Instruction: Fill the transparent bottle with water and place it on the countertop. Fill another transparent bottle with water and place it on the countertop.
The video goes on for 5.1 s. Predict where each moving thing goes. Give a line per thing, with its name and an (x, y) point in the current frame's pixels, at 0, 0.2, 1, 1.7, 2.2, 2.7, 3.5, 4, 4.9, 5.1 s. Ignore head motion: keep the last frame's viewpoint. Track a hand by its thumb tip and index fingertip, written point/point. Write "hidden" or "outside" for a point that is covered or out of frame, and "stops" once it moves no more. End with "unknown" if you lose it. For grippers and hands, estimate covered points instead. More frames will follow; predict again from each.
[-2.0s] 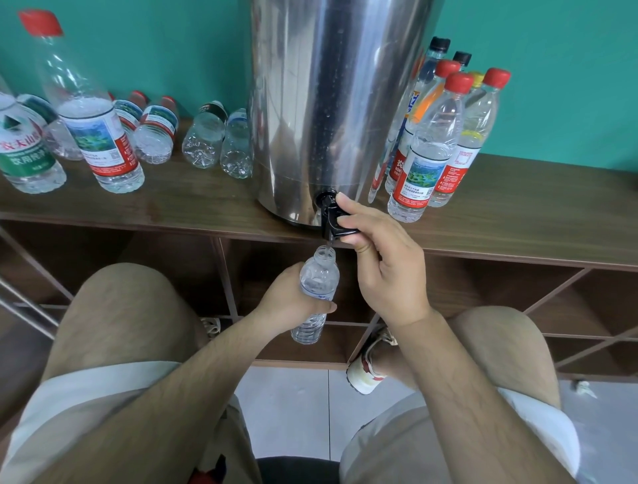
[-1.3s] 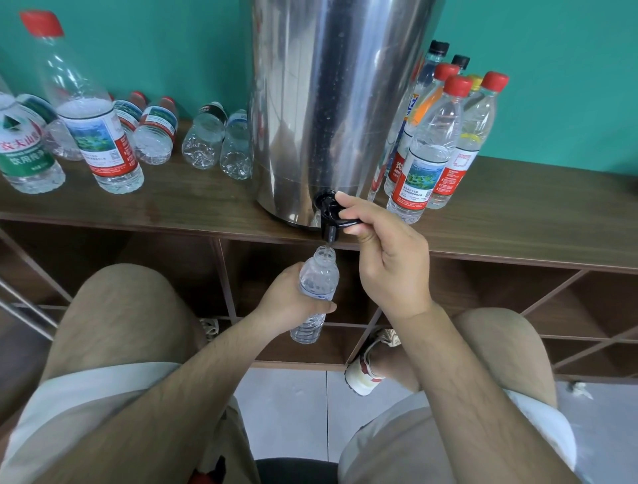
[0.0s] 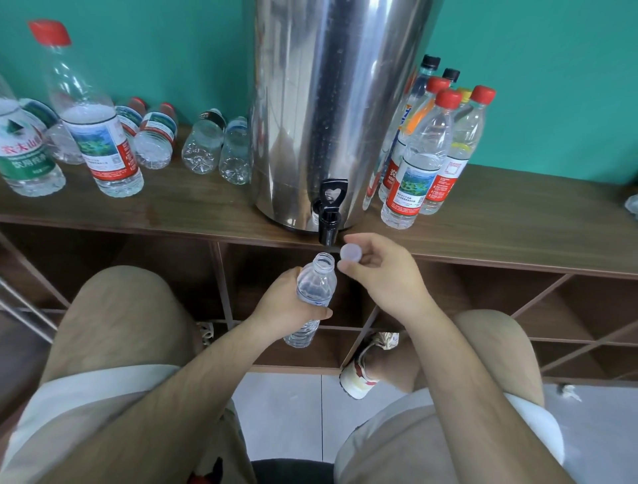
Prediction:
clear bottle with blue label: (311, 299) (313, 302) (330, 316) (328, 300) (366, 286) (463, 212) (467, 166) (464, 172) stops
white bottle cap: (351, 253) (340, 259) (353, 273) (347, 256) (384, 226) (501, 150) (497, 112) stops
clear bottle with blue label: (236, 152) (236, 152) (236, 152) (236, 152) (236, 152) (236, 152) (236, 152) (236, 152) (236, 152) (223, 136)
left hand: (331, 313)/(317, 279) (335, 316)/(320, 279) (354, 333)/(344, 291) (352, 309)/(330, 278) (395, 294)/(382, 267) (503, 224)/(484, 189) (465, 202)/(463, 158) (396, 204)/(409, 174) (186, 162)/(195, 128) (185, 171)/(195, 137)
right hand: (341, 261)/(345, 241) (330, 265)/(335, 252) (332, 268)/(361, 269) (331, 241)/(374, 268) (440, 255)/(418, 264) (427, 238)/(469, 203) (446, 203)/(489, 172) (413, 214)/(424, 177) (198, 183)/(215, 140) (206, 187)/(217, 142)

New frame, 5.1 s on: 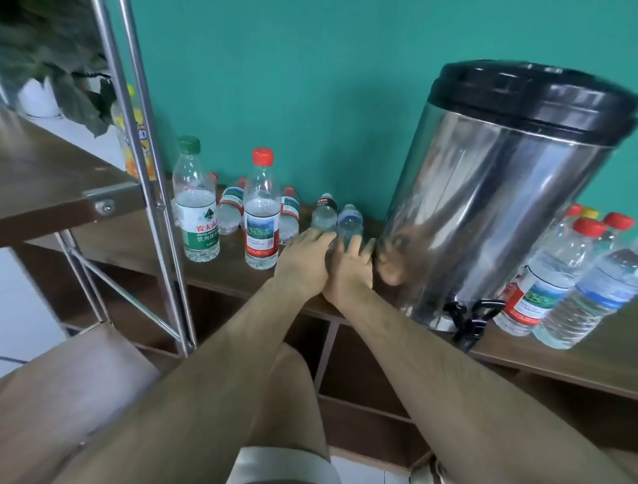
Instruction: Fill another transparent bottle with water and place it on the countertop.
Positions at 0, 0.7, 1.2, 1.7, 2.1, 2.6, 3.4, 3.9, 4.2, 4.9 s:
clear bottle with blue label: (350, 229) (380, 335) (406, 409) (392, 391) (415, 387) (430, 398) (431, 391) (436, 394) (437, 394) (431, 402)
white bottle cap: (350, 209) (372, 283) (479, 404) (472, 397) (484, 371) (497, 345) stops
black dispenser tap lever: (487, 309) (487, 309) (487, 309) (487, 309) (487, 309) (487, 309) (473, 320) (469, 338) stops
left hand: (321, 258)/(332, 230) (392, 315)/(362, 311) (415, 442)/(418, 392) (400, 408)/(412, 368) (414, 415)/(421, 373) (448, 426)/(439, 367) (447, 421)/(439, 359) (446, 419)/(434, 357) (447, 420)/(432, 356) (445, 429)/(428, 366)
right hand: (329, 270)/(344, 232) (389, 407)/(405, 383) (476, 376)/(479, 412) (459, 369)/(465, 406) (475, 379)/(467, 359) (488, 344)/(494, 340) (481, 317)/(474, 315) (458, 366)/(454, 343) (449, 362)/(448, 346) (438, 370)/(440, 363)

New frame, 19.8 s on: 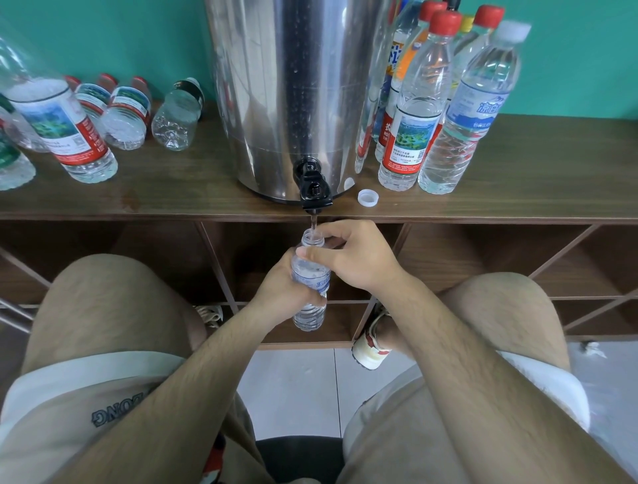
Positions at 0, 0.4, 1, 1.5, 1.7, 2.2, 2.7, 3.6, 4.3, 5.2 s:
clear bottle with blue label: (311, 280) (311, 281) (310, 278) (308, 274) (310, 272) (311, 272) (310, 273) (310, 271) (310, 267) (322, 296)
white bottle cap: (368, 198) (368, 198) (368, 198) (368, 198) (368, 198) (368, 198) (368, 198) (368, 198) (368, 198) (347, 252)
black dispenser tap lever: (316, 194) (316, 194) (316, 194) (316, 194) (316, 194) (315, 192) (319, 193) (324, 188) (314, 149) (314, 149)
left hand: (329, 300)/(310, 254) (327, 302)/(309, 255) (337, 284)/(315, 248) (336, 277)/(314, 243) (336, 277)/(315, 246) (338, 275)/(315, 246) (335, 279)/(312, 247) (335, 276)/(311, 243) (335, 272)/(312, 239) (347, 307)/(332, 267)
right hand: (302, 246)/(306, 236) (302, 245)/(306, 236) (301, 243)/(306, 233) (300, 242)/(305, 233) (316, 229)/(323, 201) (326, 204)/(318, 187) (344, 192)/(324, 186) (353, 184)/(333, 178) (365, 161)/(359, 154) (342, 260)/(340, 241)

